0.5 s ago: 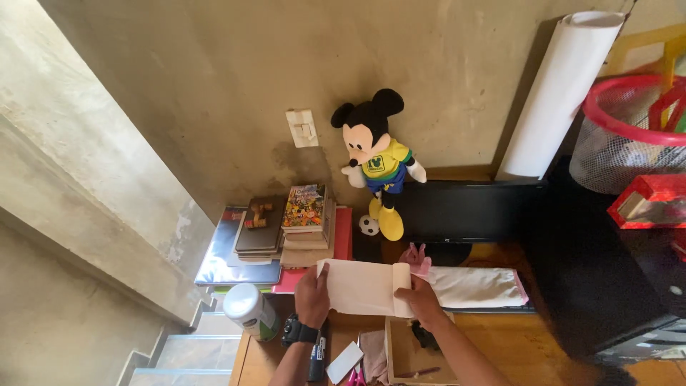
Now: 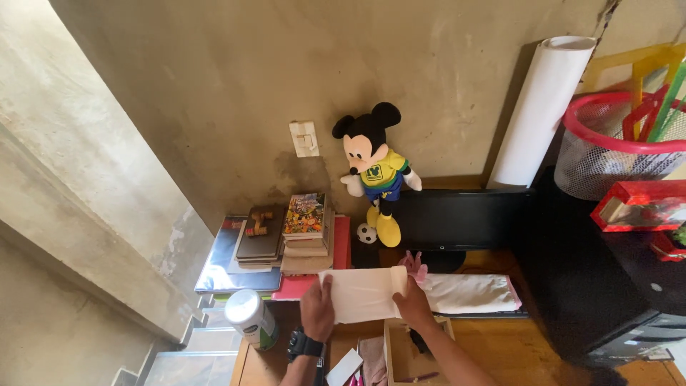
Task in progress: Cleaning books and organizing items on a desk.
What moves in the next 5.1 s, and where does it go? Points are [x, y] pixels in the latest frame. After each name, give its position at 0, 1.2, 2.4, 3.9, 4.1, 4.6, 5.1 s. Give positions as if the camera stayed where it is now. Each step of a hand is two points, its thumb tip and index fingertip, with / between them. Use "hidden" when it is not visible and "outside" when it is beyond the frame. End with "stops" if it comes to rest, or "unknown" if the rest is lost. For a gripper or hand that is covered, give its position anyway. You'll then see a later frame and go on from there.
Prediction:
left hand: [327, 277]/[331, 297] [335, 272]/[352, 268] [339, 272]/[360, 271] [345, 274]/[372, 275] [336, 274]/[359, 273] [347, 273]/[371, 266] [341, 269]/[363, 266]
right hand: [398, 294]/[398, 278] [394, 287]/[387, 283] [399, 287]/[396, 288] [380, 291]/[385, 286] [389, 282]/[397, 279] [373, 284]/[379, 277] [376, 290]/[384, 271]

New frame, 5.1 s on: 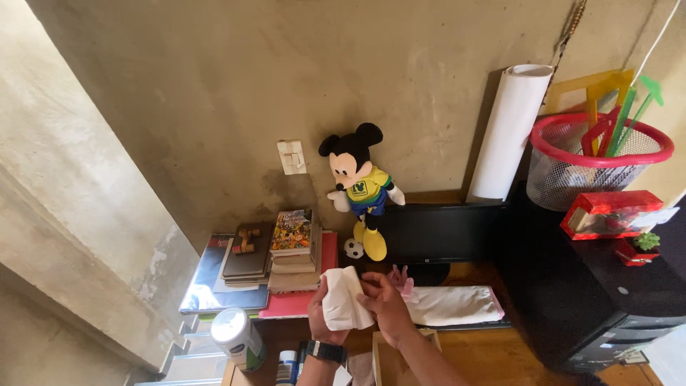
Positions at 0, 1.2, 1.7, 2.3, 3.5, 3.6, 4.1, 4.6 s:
left hand: [323, 277]/[343, 274] [325, 279]/[336, 284] [323, 276]/[332, 282] [345, 285]/[345, 272] [348, 302]/[346, 280] [343, 300]/[344, 283] [356, 314]/[355, 288] [343, 295]/[351, 293]
right hand: [356, 296]/[363, 278] [346, 293]/[352, 287] [350, 287]/[349, 282] [349, 286]/[347, 273] [356, 294]/[361, 280] [357, 297]/[362, 280] [357, 293]/[359, 287] [359, 302]/[355, 290]

